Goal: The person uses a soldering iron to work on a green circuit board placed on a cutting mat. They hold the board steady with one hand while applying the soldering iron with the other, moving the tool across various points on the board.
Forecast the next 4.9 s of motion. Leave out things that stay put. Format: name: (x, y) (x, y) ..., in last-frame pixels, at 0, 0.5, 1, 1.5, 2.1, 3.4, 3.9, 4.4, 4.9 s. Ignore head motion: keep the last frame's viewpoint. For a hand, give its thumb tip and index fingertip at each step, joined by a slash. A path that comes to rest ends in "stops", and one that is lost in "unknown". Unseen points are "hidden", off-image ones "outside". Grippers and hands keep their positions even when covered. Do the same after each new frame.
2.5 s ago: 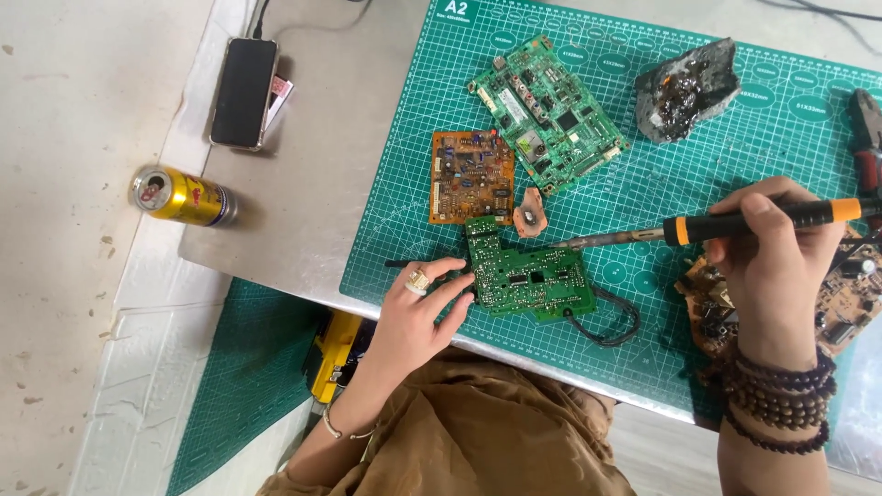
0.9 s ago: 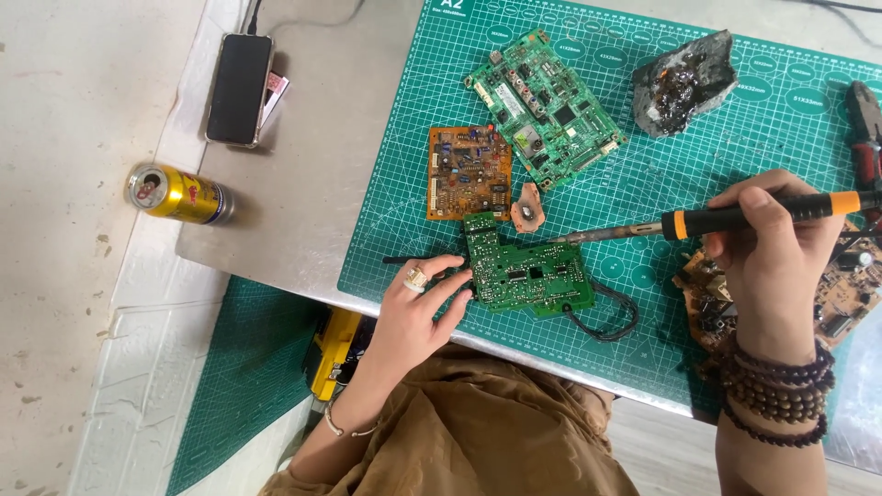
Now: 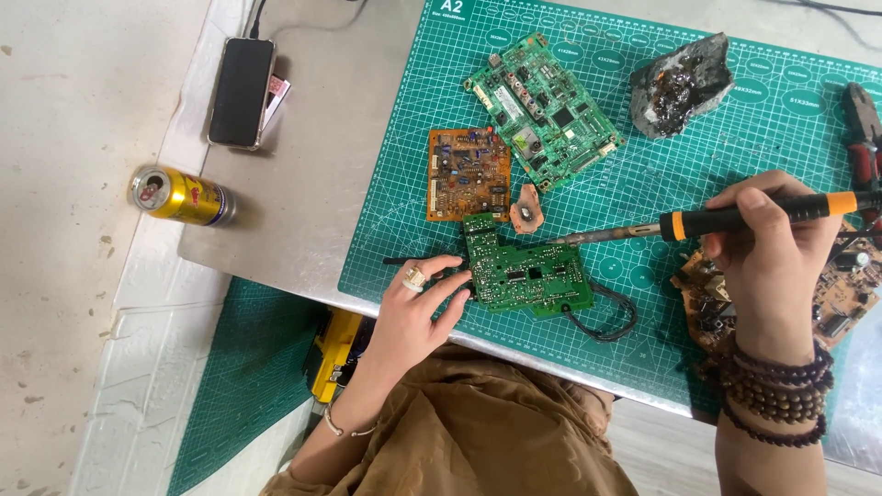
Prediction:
black and orange soldering iron: (677, 226) (677, 227) (677, 226) (676, 226) (675, 227) (677, 226) (676, 227) (681, 223) (694, 225)
black tweezers: (402, 260) (402, 260) (402, 260) (402, 260) (423, 274) (420, 265) (417, 266) (464, 273) (512, 272)
left hand: (465, 292)/(469, 272) (465, 292)/(469, 272) (467, 293)/(470, 274) (466, 294)/(471, 275) (432, 275)/(428, 265) (433, 257)/(432, 245) (432, 256)/(429, 246) (482, 275)/(480, 268) (511, 277)/(505, 275)
right hand: (743, 186)/(719, 211) (741, 185)/(719, 211) (739, 186)/(718, 211) (739, 186)/(718, 210) (737, 188)/(716, 212) (739, 186)/(718, 211) (737, 187)/(719, 213) (745, 186)/(727, 209) (761, 184)/(737, 213)

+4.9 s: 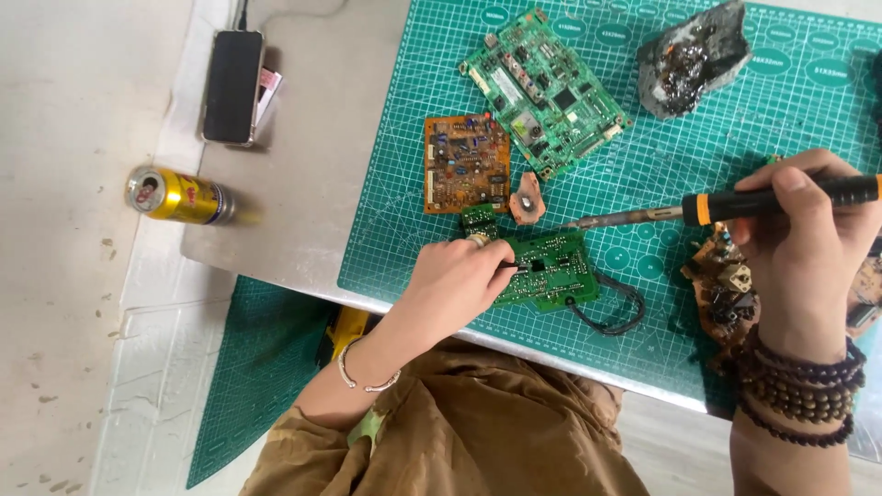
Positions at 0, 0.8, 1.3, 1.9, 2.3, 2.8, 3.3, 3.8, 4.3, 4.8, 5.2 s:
black tweezers: (504, 266) (502, 257) (500, 251) hidden hidden hidden hidden (466, 278) (483, 282) stops
left hand: (510, 267)/(504, 266) (500, 260)/(493, 256) (497, 253)/(496, 249) (466, 255)/(487, 236) (465, 258)/(491, 239) (486, 255)/(501, 246) (481, 260)/(489, 239) (466, 257)/(468, 264) (486, 262)/(489, 265) (478, 274)/(486, 275) (484, 265)/(489, 269)
right hand: (776, 164)/(750, 195) (786, 163)/(757, 194) (792, 166)/(771, 194) (795, 169)/(775, 196) (791, 170)/(769, 189) (791, 172)/(773, 190) (791, 170)/(771, 190) (794, 172)/(778, 193) (786, 168)/(763, 196) stops

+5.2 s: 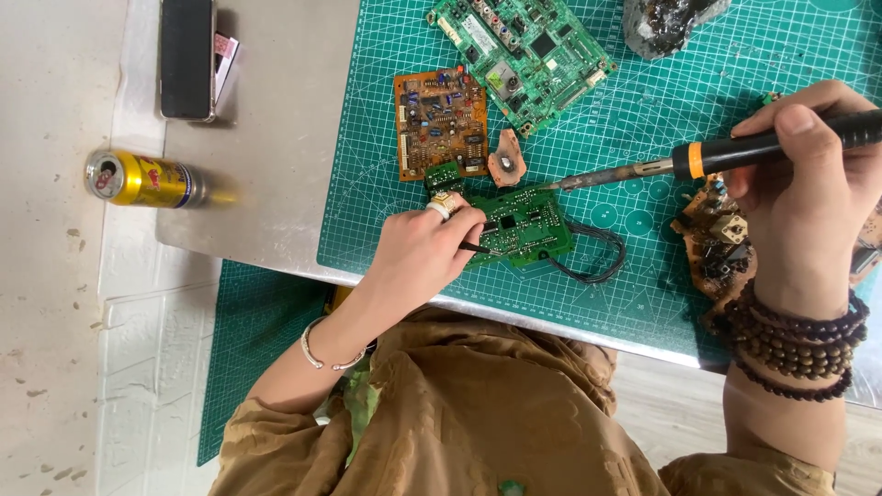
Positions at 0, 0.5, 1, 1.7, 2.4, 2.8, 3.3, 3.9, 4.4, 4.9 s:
black and orange soldering iron: (695, 160) (682, 163) (665, 168) stops
black tweezers: (470, 247) (468, 253) (467, 262) (466, 242) (457, 224) (462, 229) (464, 232) (451, 221) (461, 223) (464, 237)
left hand: (467, 232)/(472, 236) (475, 237)/(481, 225) (477, 244)/(482, 228) (474, 233)/(476, 218) (476, 226)/(477, 219) (469, 224)/(480, 224) (472, 229)/(479, 226) (473, 226)/(466, 218) (478, 225)/(469, 216) (480, 234)/(482, 230)
right hand: (781, 105)/(758, 138) (765, 108)/(743, 139) (738, 113)/(720, 137) stops

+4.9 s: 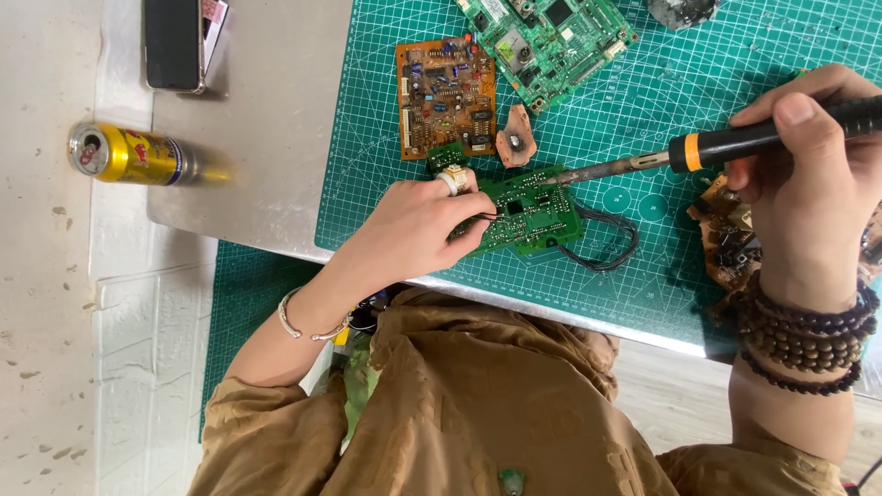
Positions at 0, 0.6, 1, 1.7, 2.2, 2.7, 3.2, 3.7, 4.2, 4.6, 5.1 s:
left hand: (486, 219)/(487, 215) (484, 219)/(479, 217) (476, 223)/(472, 228) (478, 220)/(474, 207) (484, 214)/(475, 206) (483, 209)/(474, 200) (486, 210)/(478, 204) (482, 210)/(474, 205) (481, 215)/(478, 216) (479, 214)/(480, 214) (472, 219)/(473, 221)

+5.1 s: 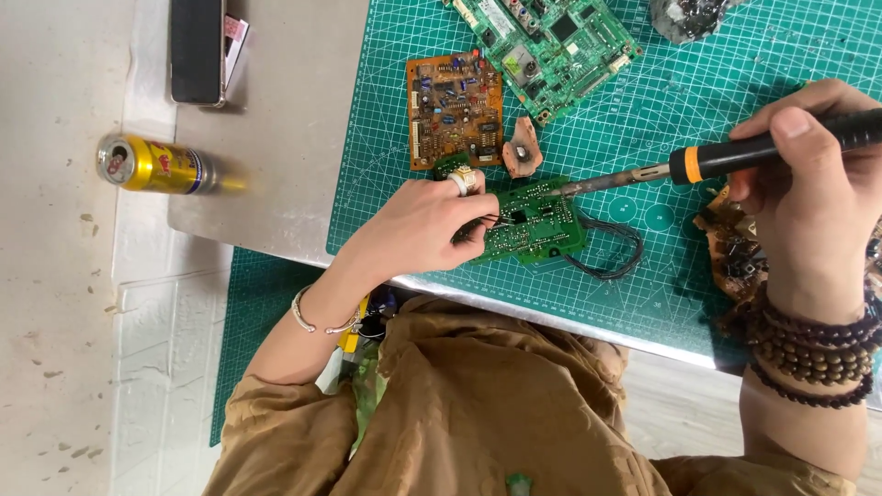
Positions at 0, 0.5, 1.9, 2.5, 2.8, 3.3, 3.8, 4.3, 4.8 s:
black and orange soldering iron: (692, 164) (693, 164) (690, 163) (692, 164) (691, 162) (682, 169) (614, 203) (605, 203) (602, 201)
black tweezers: (474, 225) (475, 232) (444, 237) (445, 240) (440, 241) (441, 242) (444, 241) (452, 237) (456, 235)
left hand: (480, 226)/(481, 227) (485, 228)/(491, 225) (456, 237)/(456, 229) (467, 240)/(468, 229) stops
right hand: (778, 109)/(755, 132) (780, 108)/(750, 134) (773, 108)/(748, 133) (773, 109)/(746, 132) (773, 109)/(746, 131) (762, 117)/(744, 139) (668, 164)/(649, 170) (653, 167)/(636, 173) (651, 166)/(635, 172)

